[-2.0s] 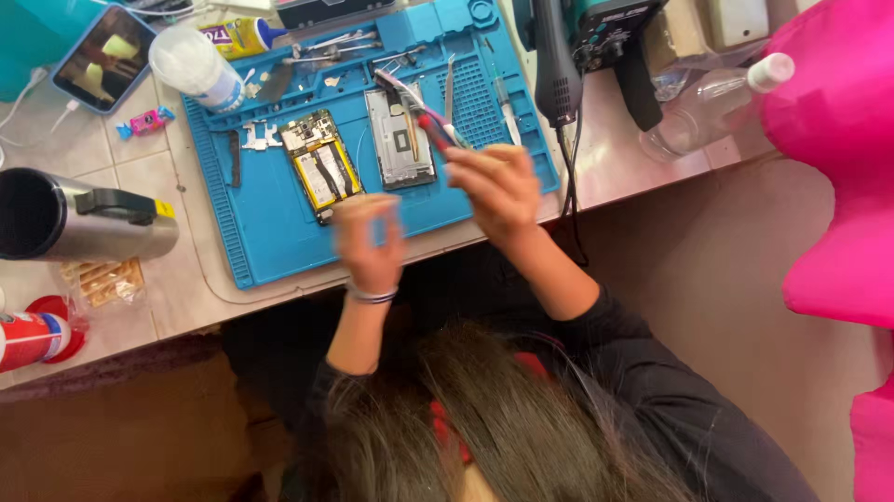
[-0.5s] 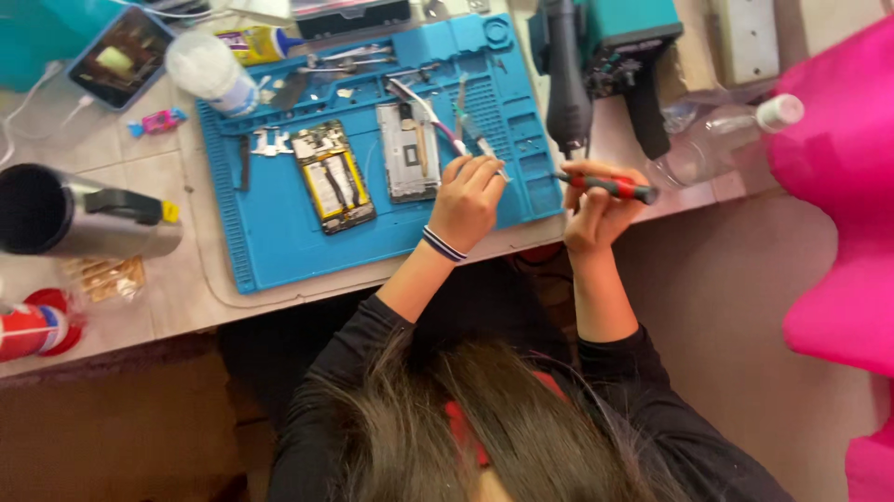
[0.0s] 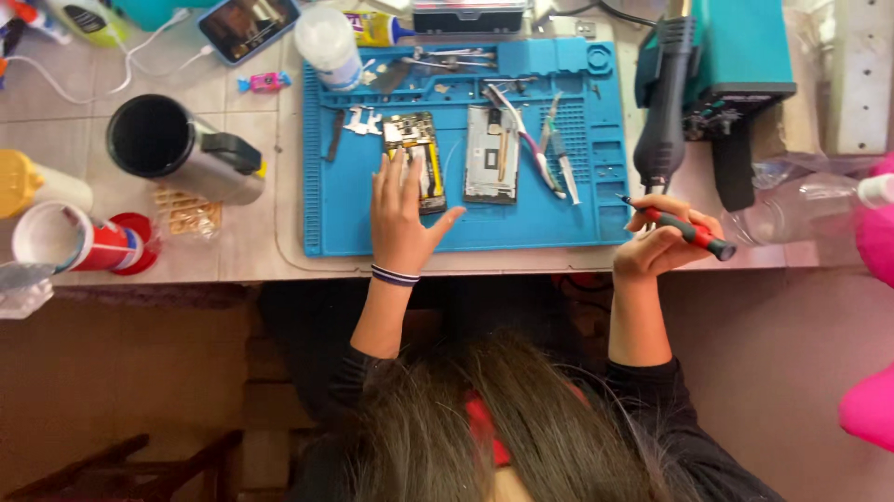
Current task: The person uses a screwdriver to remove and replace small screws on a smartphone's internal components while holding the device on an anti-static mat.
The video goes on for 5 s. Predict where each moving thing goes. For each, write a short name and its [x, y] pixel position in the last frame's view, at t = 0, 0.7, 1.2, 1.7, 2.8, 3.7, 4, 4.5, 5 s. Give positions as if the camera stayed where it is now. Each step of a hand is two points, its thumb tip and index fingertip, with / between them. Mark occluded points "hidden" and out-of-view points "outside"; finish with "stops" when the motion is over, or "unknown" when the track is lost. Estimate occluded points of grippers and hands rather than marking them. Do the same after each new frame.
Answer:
red and black screwdriver: [680, 227] [623, 248] [680, 174] [672, 166] [670, 170] [681, 169] [669, 170] stops
left hand: [463, 208]/[419, 159] [445, 210]/[427, 177] [452, 217]/[434, 181] stops
right hand: [679, 238]/[697, 214] [602, 240]/[619, 229] [655, 172]/[674, 164] [658, 162]/[663, 158] [660, 168]/[651, 165] [670, 167]/[666, 164] [656, 169]/[647, 165] stops

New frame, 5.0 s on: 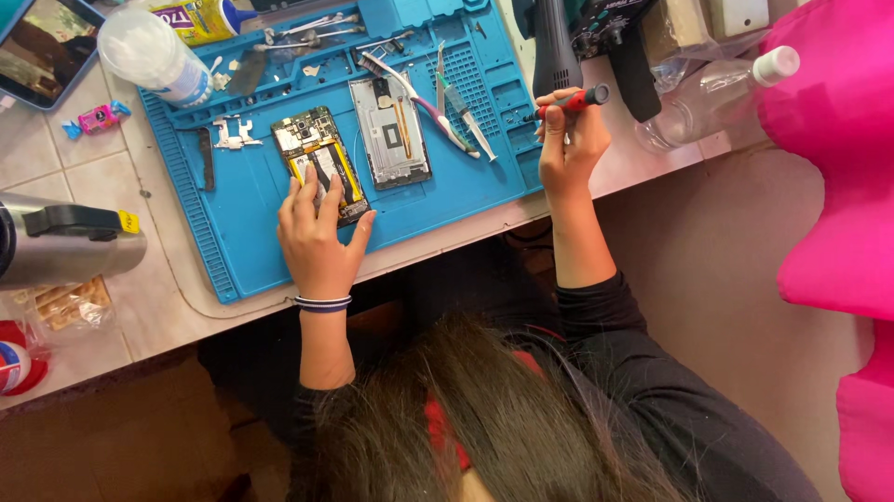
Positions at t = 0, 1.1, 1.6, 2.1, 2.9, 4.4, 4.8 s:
red and black screwdriver: [567, 105] [569, 105] [544, 108] [538, 110] [520, 105] [366, 91] [488, 91]
left hand: [369, 210]/[339, 178] [370, 212]/[341, 189] [370, 212]/[341, 188] [370, 212]/[341, 188] [368, 213]/[338, 188] [297, 146]/[290, 132] [278, 140]/[279, 135]
right hand: [557, 105]/[548, 105] [565, 103]/[558, 99] [534, 111]/[526, 106] [528, 113]/[523, 108] [509, 111]/[500, 106] [362, 98]/[350, 91] [484, 97]/[474, 87]

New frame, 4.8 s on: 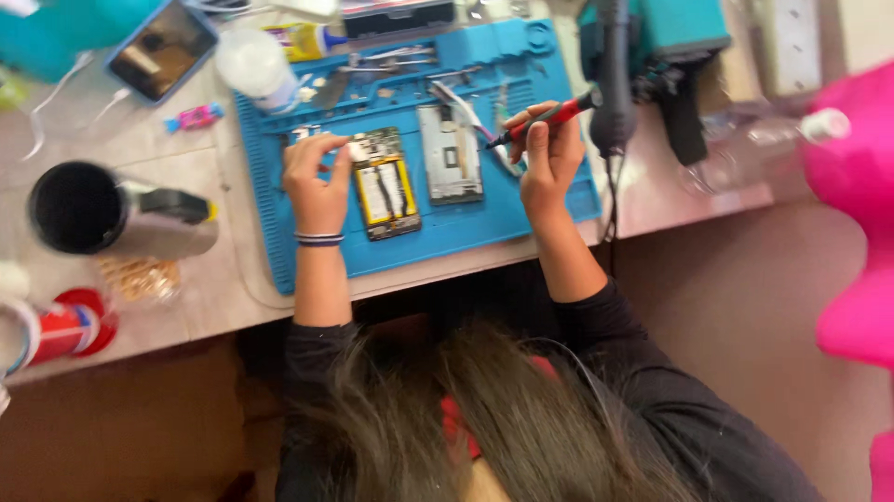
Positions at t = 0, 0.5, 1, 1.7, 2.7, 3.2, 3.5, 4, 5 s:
red and black screwdriver: [545, 121] [627, 136] [609, 173] [490, 222] [415, 170] [411, 175] [411, 175] [414, 163] [409, 165]
small silver metal shield plate: [306, 135] [306, 135] [306, 135] hidden [370, 147] [371, 151] stops
left hand: [346, 148]/[349, 143] [342, 146]/[346, 145] [313, 145]/[310, 136] [305, 151]/[301, 130] [351, 156]/[358, 164] [359, 169]/[363, 178] [356, 166]/[364, 173] [366, 159]/[356, 127] [359, 161]/[357, 134]
right hand: [542, 126]/[532, 116] [614, 141]/[609, 132] [600, 167]/[594, 164] [463, 205]/[472, 201] [387, 141]/[386, 146] [403, 153]/[390, 163] [404, 157]/[390, 167] [398, 144]/[389, 138] [392, 150]/[390, 149]

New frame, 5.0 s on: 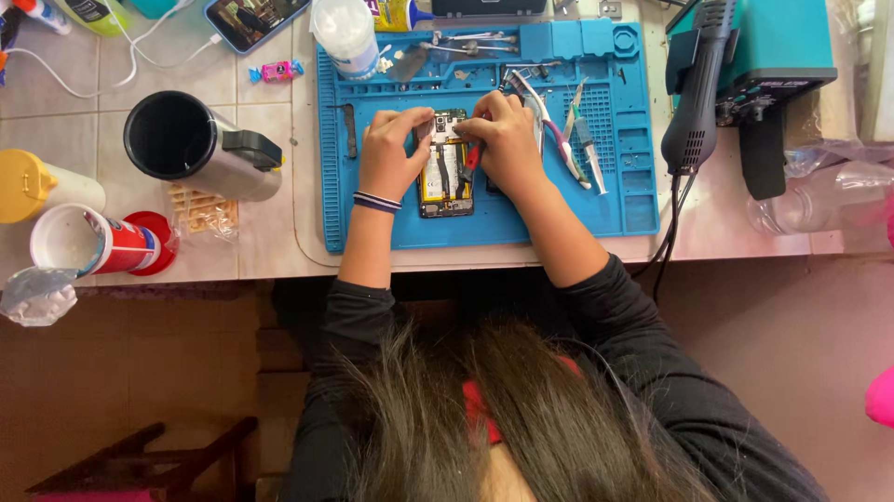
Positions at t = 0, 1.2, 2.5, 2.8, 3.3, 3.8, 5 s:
red and black screwdriver: [475, 151] [466, 153] [732, 183] [709, 207] [703, 200] [705, 200] [720, 189]
left hand: [425, 139]/[430, 111] [419, 143]/[425, 150] [453, 159]/[447, 140] stops
right hand: [461, 133]/[460, 132] [470, 132]/[451, 134] [709, 172]/[692, 169] [679, 185]/[692, 179] [679, 180]/[689, 182] [680, 179]/[688, 181] [702, 170]/[697, 175]

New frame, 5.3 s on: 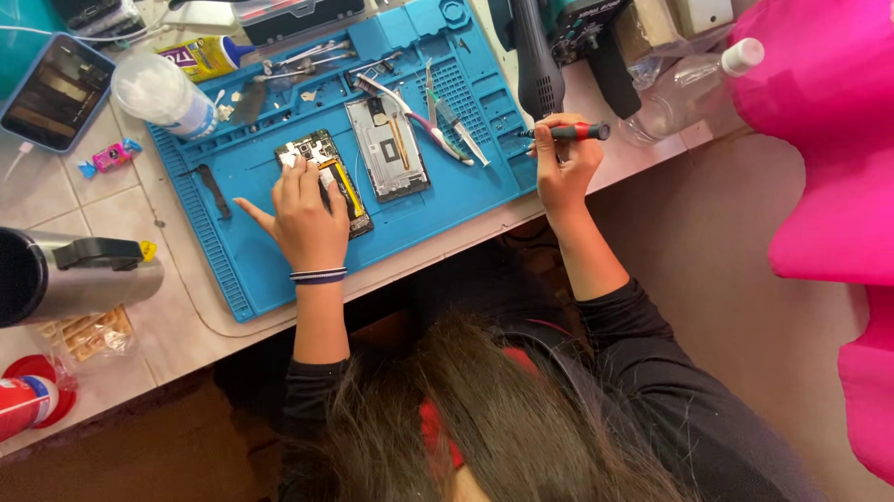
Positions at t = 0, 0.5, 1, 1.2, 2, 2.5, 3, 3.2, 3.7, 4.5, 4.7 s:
red and black screwdriver: [564, 132] [560, 131] [560, 134] [560, 132] [563, 134] [571, 133] [544, 121] [497, 121] [388, 101] [371, 98] [368, 98]
right hand: [540, 123]/[541, 129] [539, 122]/[539, 127] [537, 125]/[540, 129] [538, 124]/[539, 129] [540, 126]/[542, 130] [550, 123]/[547, 128] [522, 113]/[519, 118] [475, 117]/[476, 119] [366, 100]/[371, 106] [347, 101]/[354, 107] [345, 102]/[351, 105]

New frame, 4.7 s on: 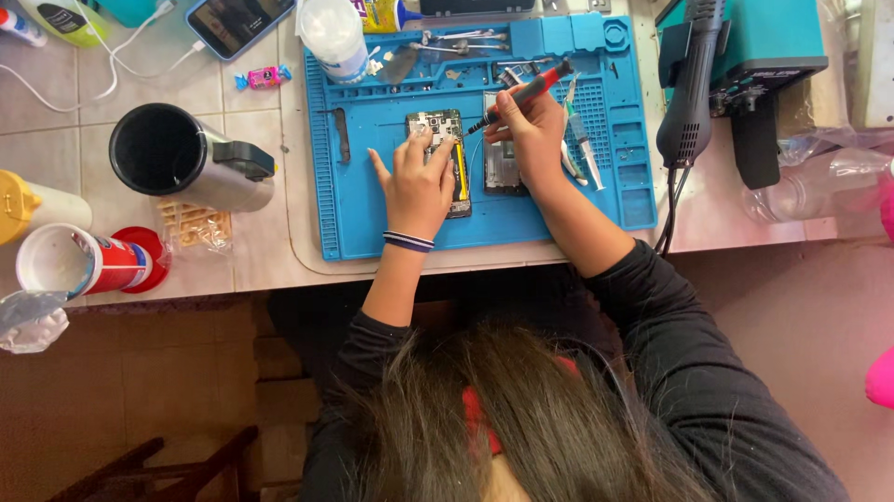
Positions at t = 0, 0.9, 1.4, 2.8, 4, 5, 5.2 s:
red and black screwdriver: [521, 98] [519, 101] [522, 98] [524, 99] [497, 180] [483, 187] [485, 185]
small silver metal shield plate: [436, 131] [435, 131] [434, 130] hidden [444, 142] [439, 148] [439, 149]
left hand: [448, 164]/[454, 143] [450, 163]/[454, 142] [450, 164]/[446, 136] [463, 143]/[459, 142] [444, 139]/[453, 151] [451, 158]/[455, 164] [452, 159]/[454, 162]
right hand: [500, 95]/[501, 99] [497, 104]/[499, 102] [507, 92]/[509, 90] [512, 91]/[511, 91] [458, 161]/[457, 163] stops

